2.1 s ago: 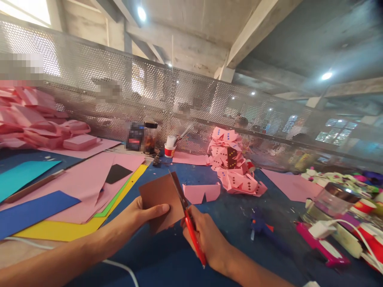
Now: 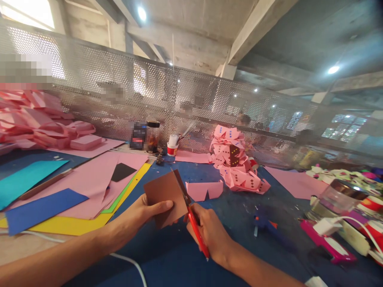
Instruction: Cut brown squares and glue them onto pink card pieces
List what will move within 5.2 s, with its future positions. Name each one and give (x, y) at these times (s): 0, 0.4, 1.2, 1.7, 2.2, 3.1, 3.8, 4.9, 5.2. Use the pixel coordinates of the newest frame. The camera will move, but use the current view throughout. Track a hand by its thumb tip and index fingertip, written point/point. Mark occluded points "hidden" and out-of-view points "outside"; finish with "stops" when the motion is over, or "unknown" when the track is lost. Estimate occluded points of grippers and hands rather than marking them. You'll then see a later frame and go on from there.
red-handled scissors: (191, 215) (193, 205) (197, 203) (195, 202) (202, 194) (197, 200) (194, 208) stops
brown card sheet: (165, 198) (162, 188) hidden hidden (163, 191) (163, 191) hidden hidden hidden
narrow brown card strip: hidden hidden hidden (172, 204) (178, 171) (178, 180) (169, 174) stops
left hand: (176, 201)/(180, 204) (168, 194)/(169, 191) unknown
right hand: (191, 223)/(187, 224) (192, 216)/(187, 218) (194, 208)/(194, 212) (193, 208)/(193, 210) (193, 201)/(196, 201) (190, 210)/(193, 212) (188, 216)/(198, 213) stops

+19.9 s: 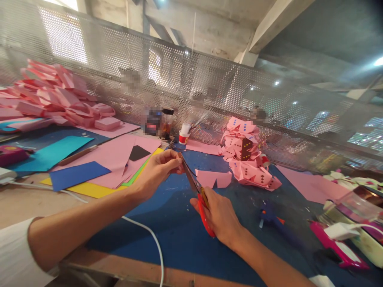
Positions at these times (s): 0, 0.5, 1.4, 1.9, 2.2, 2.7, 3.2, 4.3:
red-handled scissors: (200, 196) (200, 197) (200, 197) (201, 196) (201, 197) (201, 198) (202, 194) (212, 181)
left hand: (185, 160)/(181, 163) (185, 161)/(181, 164) (188, 164)/(183, 168) (188, 164)/(183, 167) (190, 166)/(185, 170) (190, 167)/(184, 171) (188, 165)/(183, 169) (196, 179)/(193, 182)
right hand: (193, 199)/(202, 202) (193, 199)/(202, 204) (193, 200)/(201, 202) (193, 200)/(202, 203) (194, 199)/(201, 201) (195, 199)/(201, 203) (192, 198)/(201, 205) (203, 187)/(204, 194)

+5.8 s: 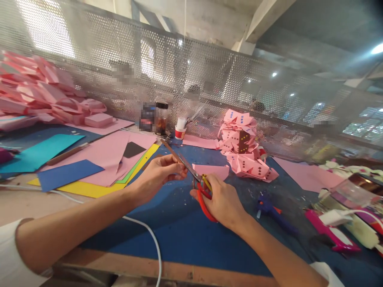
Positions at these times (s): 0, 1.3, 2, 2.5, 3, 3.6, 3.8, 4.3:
red-handled scissors: (201, 185) (200, 186) (201, 185) (202, 184) (207, 175) (212, 176) (213, 175) (214, 174)
narrow brown card strip: (174, 154) (169, 151) (169, 150) (169, 150) (175, 156) (186, 167) (190, 171) (191, 167)
left hand: (188, 166)/(185, 168) (183, 163)/(181, 166) (183, 163)/(181, 164) (184, 162)/(180, 165) (186, 165)/(185, 170) (195, 180)/(195, 180) (177, 155)/(184, 157) (188, 164)/(188, 159)
right hand: (193, 191)/(205, 187) (194, 190)/(206, 188) (195, 190)/(207, 187) (196, 188)/(209, 188) (196, 183)/(202, 187) (200, 180)/(204, 185) (202, 180)/(206, 185) (203, 179)/(207, 182)

